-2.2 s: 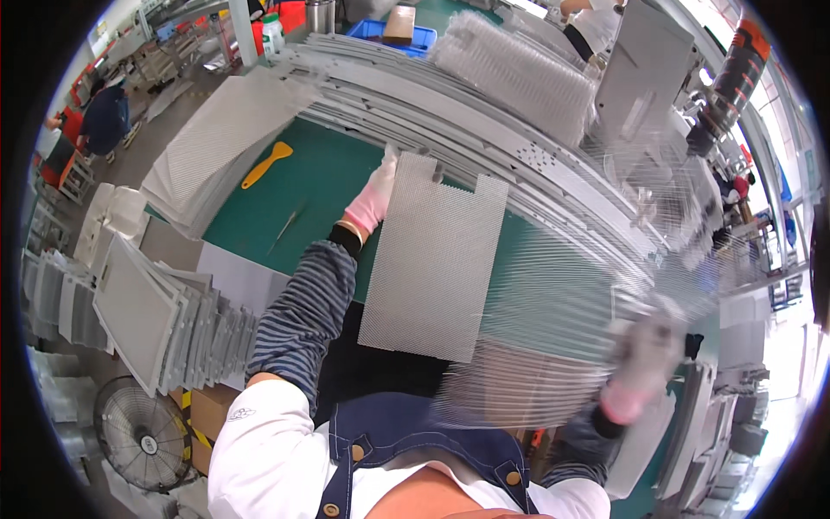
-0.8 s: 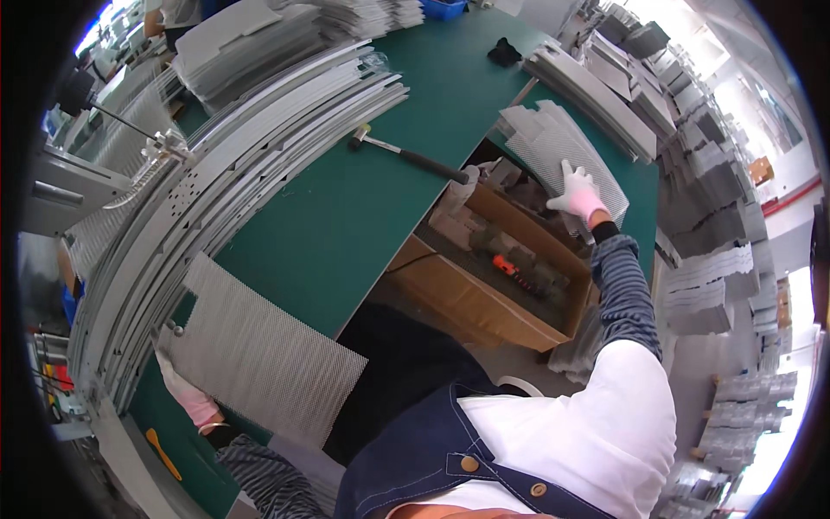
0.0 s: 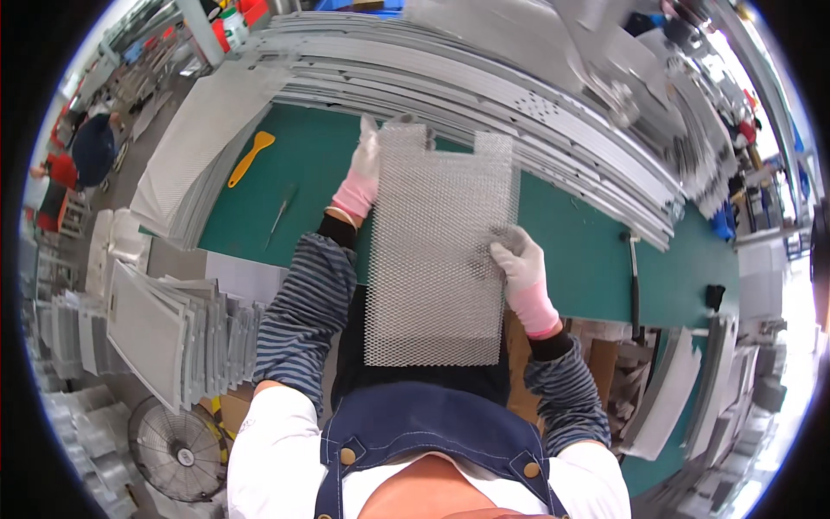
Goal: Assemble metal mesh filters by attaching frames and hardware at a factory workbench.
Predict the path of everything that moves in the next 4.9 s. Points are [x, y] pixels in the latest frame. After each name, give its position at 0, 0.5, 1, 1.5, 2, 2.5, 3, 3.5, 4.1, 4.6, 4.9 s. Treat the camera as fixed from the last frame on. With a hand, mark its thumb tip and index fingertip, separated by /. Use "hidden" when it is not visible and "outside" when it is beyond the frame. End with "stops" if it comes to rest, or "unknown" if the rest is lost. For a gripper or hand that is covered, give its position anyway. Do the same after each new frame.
notched metal mesh panel: [434, 253] [443, 246] [414, 213] [446, 314] [468, 332] [453, 308] [455, 315] [452, 310] [470, 318] [477, 319] [467, 315]
single notched mesh sheet: [444, 253] [448, 245] [414, 213] [446, 314] [468, 332] [453, 308] [455, 315] [452, 310] [470, 318] [477, 319] [467, 315]
bunch of grey-brown latch plates: hidden hidden hidden hidden hidden hidden hidden [556, 371] [556, 375] [589, 374] [641, 324]
left hand: [373, 117]/[421, 122] [400, 128]/[419, 119] [334, 102]/[366, 94] [405, 199]/[439, 190] [430, 245]/[439, 236] [463, 230]/[466, 225] [465, 238]/[468, 231] [459, 236]/[462, 229] [465, 247]/[467, 237] [484, 253]/[482, 243] [485, 255]/[482, 247]
right hand: [495, 244]/[495, 227] [498, 235]/[495, 220] [460, 253]/[474, 228] [487, 375]/[480, 354] [510, 266]/[508, 248] [574, 414]/[576, 415] [555, 381]/[574, 354] [553, 383]/[561, 379] [557, 382]/[564, 374] [580, 380]/[600, 378] [629, 334]/[652, 318]

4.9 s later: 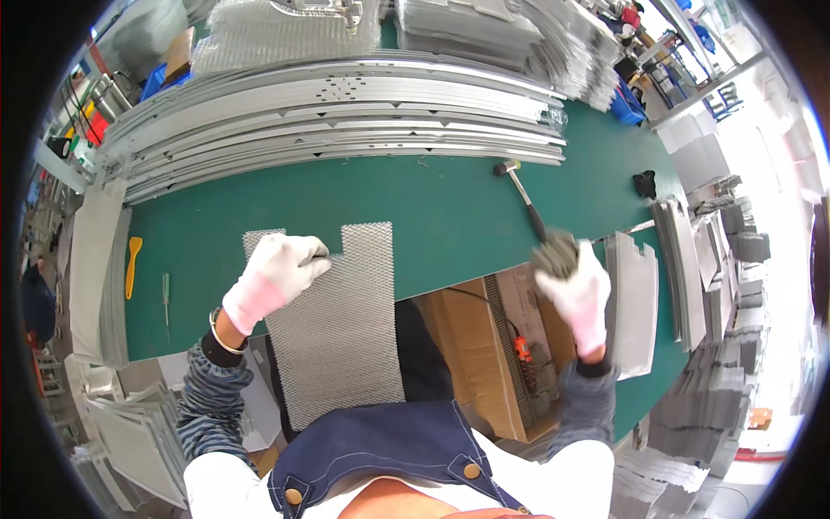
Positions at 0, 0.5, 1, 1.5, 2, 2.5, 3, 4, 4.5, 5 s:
notched metal mesh panel: [337, 331] [328, 330] [331, 327] [329, 331] [318, 321] [323, 319] [321, 322] [307, 326] [310, 324] [318, 322]
single notched mesh sheet: [337, 331] [328, 330] [331, 327] [329, 331] [318, 321] [323, 319] [321, 322] [307, 326] [310, 324] [318, 322]
bunch of grey-brown latch plates: [555, 254] [469, 178] [441, 172] stops
grey-brown latch plate: hidden hidden [439, 150] [323, 204] [313, 225] [315, 227] [317, 225] [309, 241] [297, 240] [298, 247]
left hand: [327, 266]/[325, 259] [326, 260]/[319, 253] [335, 260]/[336, 231] [325, 264]/[345, 227] [282, 242]/[283, 224] [277, 246]/[286, 229] [282, 248]/[286, 242] [282, 241]/[291, 232] [264, 233]/[272, 224] [327, 246]/[327, 233]
right hand: [543, 271]/[564, 243] [476, 162]/[498, 157] [441, 163]/[435, 147] [331, 202]/[325, 195] [322, 225]/[315, 218] [320, 219]/[310, 215] [323, 218]/[312, 214] [327, 268]/[334, 248] [337, 235]/[330, 216] [345, 231]/[354, 225]

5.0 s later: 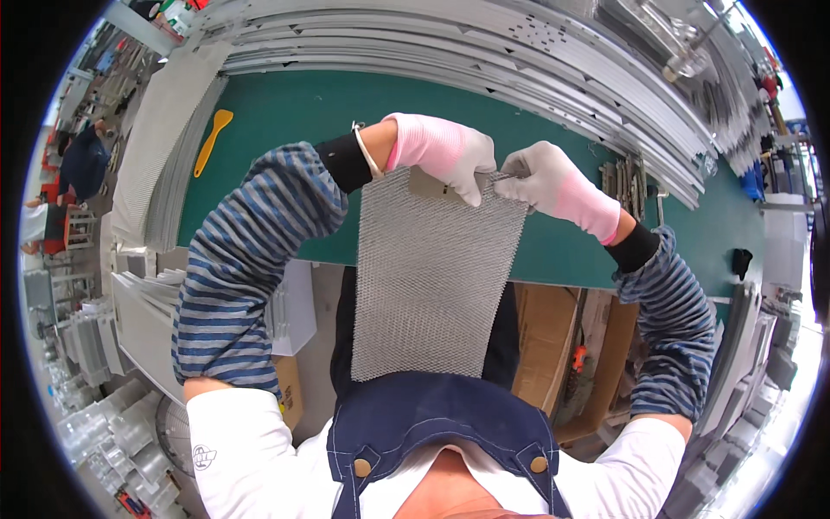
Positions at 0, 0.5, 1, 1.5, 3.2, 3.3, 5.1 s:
notched metal mesh panel: [432, 275] [424, 281] [413, 291] [450, 319] [464, 340] [468, 331] [436, 297]
single notched mesh sheet: [432, 275] [424, 281] [413, 291] [450, 319] [464, 340] [468, 331] [436, 297]
grey-brown latch plate: [437, 186] [452, 197] [464, 205] [513, 237] [554, 264] [568, 259] [294, 277]
aluminium frame strip: hidden hidden hidden [322, 97] [310, 150] [480, 145] [409, 195]
left hand: [476, 199]/[475, 182] [350, 176]/[364, 182] [387, 197]/[401, 170] [418, 219]/[437, 163] [371, 273]/[347, 240] [380, 262]/[362, 222] [416, 343]/[432, 320]
right hand: [500, 190]/[507, 186] [564, 101]/[562, 91] [678, 126]/[673, 110] [614, 208]/[592, 189] [558, 253]/[544, 192] [576, 251]/[563, 186] [580, 300]/[585, 283]

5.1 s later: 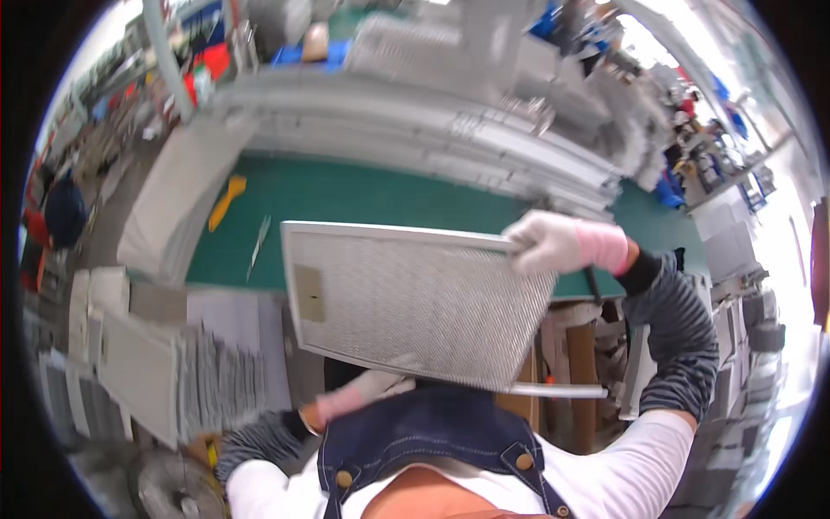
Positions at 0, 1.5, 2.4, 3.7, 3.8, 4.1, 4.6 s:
notched metal mesh panel: [418, 305] [425, 357] [442, 298] [436, 344] [437, 348] [434, 337] [425, 263]
single notched mesh sheet: [418, 305] [425, 357] [442, 298] [436, 344] [437, 348] [434, 337] [425, 263]
grey-brown latch plate: [310, 293] hidden [550, 270] hidden hidden hidden hidden
aluminium frame strip: [396, 232] [473, 309] [494, 207] [389, 300] [398, 298] [377, 281] [424, 195]
left hand: [403, 360]/[413, 345] [460, 331]/[448, 302] [456, 253]/[446, 236] [378, 305]/[393, 268] [373, 298]/[392, 253] [372, 287]/[377, 264] [331, 179]/[339, 170]
right hand: [514, 267]/[517, 262] [502, 335]/[503, 312] [465, 396]/[453, 376] [405, 321]/[406, 311] [408, 321]/[414, 310] [401, 308]/[411, 288] [497, 288]/[491, 265]

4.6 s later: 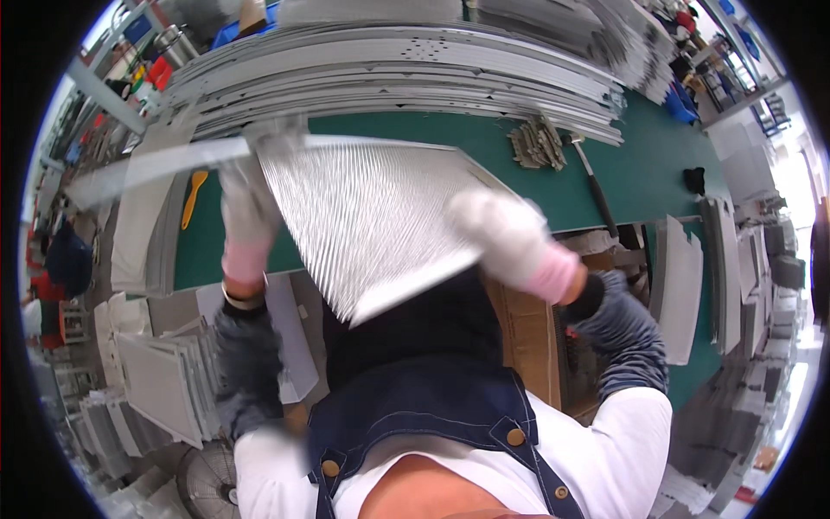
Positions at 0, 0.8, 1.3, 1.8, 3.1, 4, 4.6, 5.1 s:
notched metal mesh panel: [376, 221] [380, 212] [382, 262] [392, 269] [355, 258] [336, 97] [289, 122] [289, 120]
grey-brown latch plate: hidden [377, 341] hidden hidden hidden [219, 132] [223, 118] [230, 110]
aluminium frame strip: [357, 141] [267, 103] [264, 138] [437, 156] [349, 180] [333, 38] [264, 81] [287, 99]
left hand: [253, 156]/[265, 142] [294, 152]/[293, 158] [270, 179]/[250, 77] [410, 186]/[429, 160] [283, 173]/[364, 107] [216, 152]/[223, 149] [437, 135]/[399, 74] [414, 153]/[394, 110]
right hand: [472, 233]/[456, 208] [459, 123]/[446, 122] [439, 172]/[444, 173] [441, 193]/[441, 151] [441, 173]/[442, 150] [529, 55]/[519, 54] [512, 134]/[503, 123] [577, 153]/[587, 154]

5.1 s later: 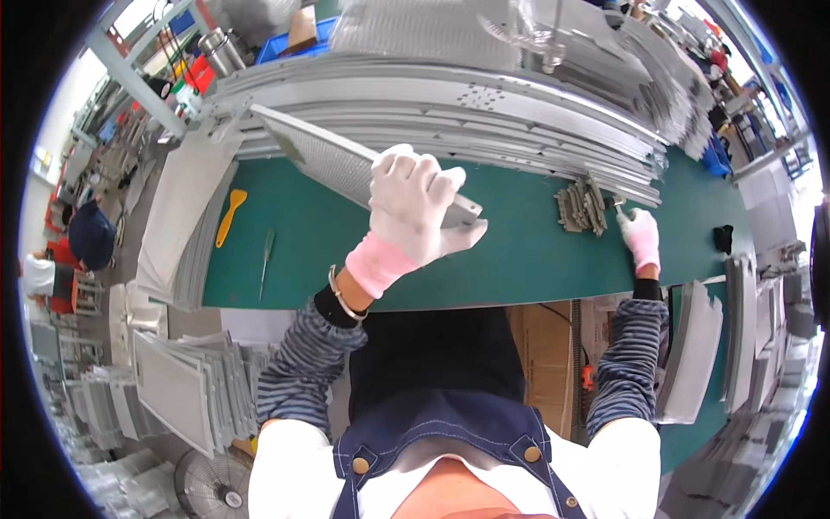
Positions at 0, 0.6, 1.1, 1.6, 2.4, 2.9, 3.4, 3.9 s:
aluminium frame strip: [350, 145] [354, 152] [365, 144] [364, 146] [342, 168] [353, 147] [348, 134] [347, 121]
black-handled mallet: [628, 223] [623, 238] [612, 125] [564, 148] [638, 265] [638, 265] hidden hidden
left hand: [474, 221]/[462, 178] [468, 206]/[460, 192] [479, 198]/[470, 179] [481, 203]/[466, 191] [467, 229]/[452, 216] [480, 208]/[460, 196] [490, 203]/[495, 177] [498, 194]/[482, 184]
right hand: [618, 215]/[627, 216] [620, 205]/[617, 196] [584, 163]/[574, 150] [551, 198]/[534, 173] [644, 182]/[646, 180] unknown

